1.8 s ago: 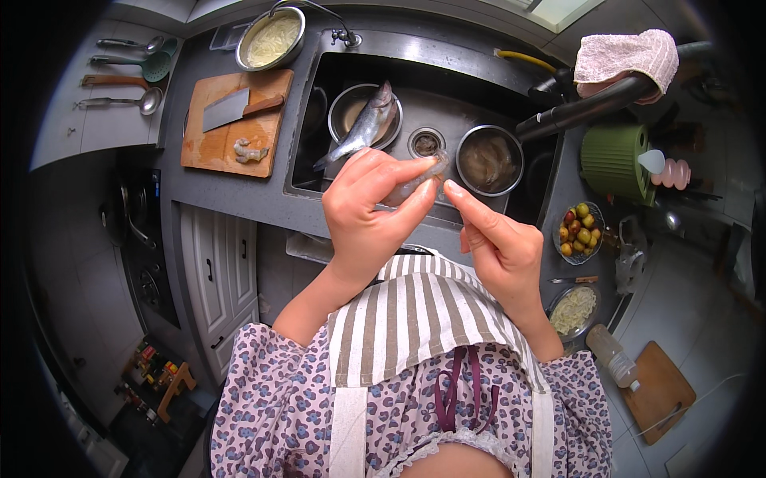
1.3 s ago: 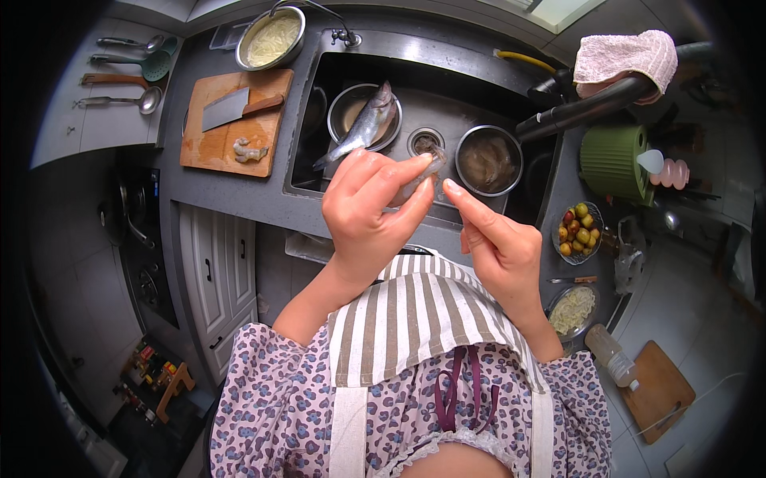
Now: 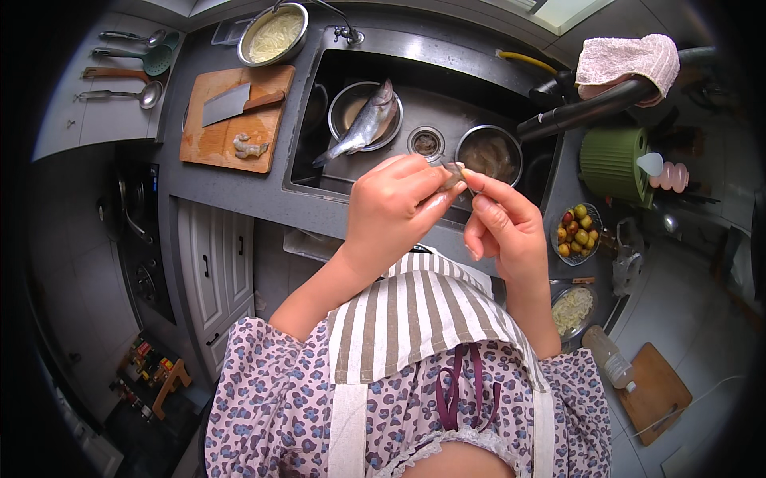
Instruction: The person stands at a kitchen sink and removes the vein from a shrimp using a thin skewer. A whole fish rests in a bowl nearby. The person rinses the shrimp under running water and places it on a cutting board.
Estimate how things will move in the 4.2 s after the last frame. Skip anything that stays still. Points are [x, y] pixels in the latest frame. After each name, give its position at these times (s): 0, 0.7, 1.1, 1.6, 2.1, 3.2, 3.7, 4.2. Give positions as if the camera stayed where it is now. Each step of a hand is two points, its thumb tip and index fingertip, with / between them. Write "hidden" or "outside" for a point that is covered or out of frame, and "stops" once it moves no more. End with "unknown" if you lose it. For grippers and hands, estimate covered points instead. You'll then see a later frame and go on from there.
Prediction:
small grey peeled shrimp: [450, 177] [445, 179] [428, 185] [411, 180] [390, 167] hidden [250, 150] [250, 150]
plump pale peeled shrimp: [250, 149] [250, 149] [250, 149] [250, 149] [250, 149] [250, 149] [280, 113] [399, 161]
thin skewer: hidden hidden [519, 170] [511, 140] [426, 158] hidden hidden [421, 171]
left hand: [451, 192]/[446, 176] [442, 196]/[437, 179] [437, 199]/[431, 175] [418, 194]/[411, 170] [395, 174]/[385, 159] [256, 139]/[250, 144] [291, 114]/[280, 113] [407, 175]/[400, 152]
right hand: [478, 204]/[460, 174] [458, 190]/[457, 167] [465, 185]/[459, 178] [463, 162]/[469, 160] [440, 168]/[444, 156] [445, 186]/[451, 168] [441, 172]/[442, 161] [443, 199]/[428, 167]

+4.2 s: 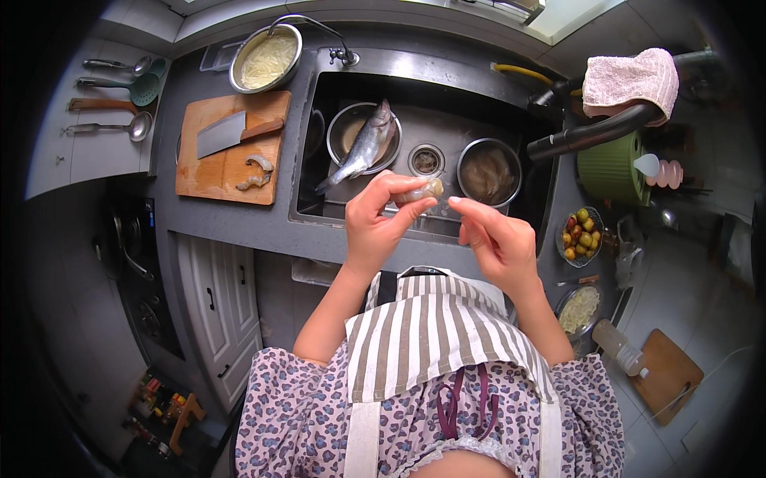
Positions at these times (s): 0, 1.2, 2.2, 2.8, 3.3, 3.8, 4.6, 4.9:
plump pale peeled shrimp: [420, 191] [433, 202] [471, 231] [436, 202] [427, 189] [424, 194] stops
thin skewer: [444, 201] [475, 204] [493, 192] [495, 200] [466, 212] [447, 204] stops
left hand: [428, 204]/[420, 182] [423, 214]/[431, 187] [455, 242]/[474, 203] [438, 214]/[436, 189] [423, 194]/[436, 170] [431, 202]/[429, 176] stops
right hand: [466, 226]/[454, 198] [489, 237]/[488, 203] [473, 215]/[468, 223] [479, 217]/[480, 191] [474, 232]/[465, 192] [477, 241]/[456, 208] stops

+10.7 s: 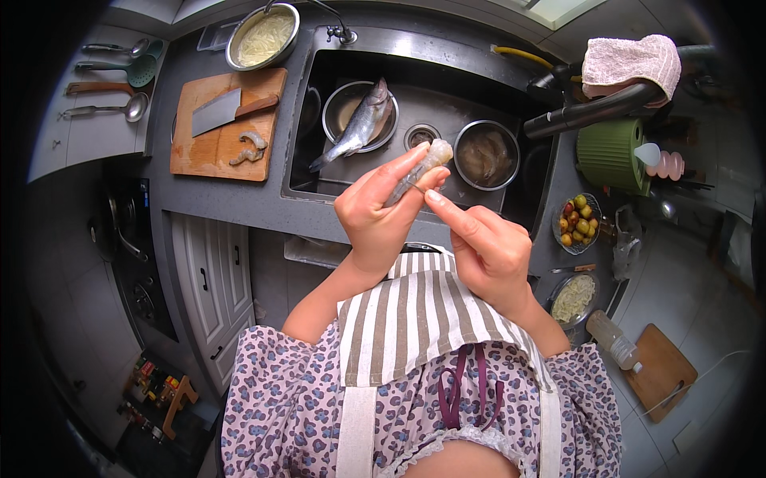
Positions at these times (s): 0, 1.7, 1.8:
plump pale peeled shrimp: [420, 170] [437, 159] [438, 159]
thin skewer: [420, 188] [433, 180] [433, 180]
left hand: [425, 174]/[420, 146] [436, 174]/[437, 143] [435, 174]/[436, 143]
right hand: [454, 231]/[431, 194] [464, 220]/[442, 183] [464, 221]/[442, 184]

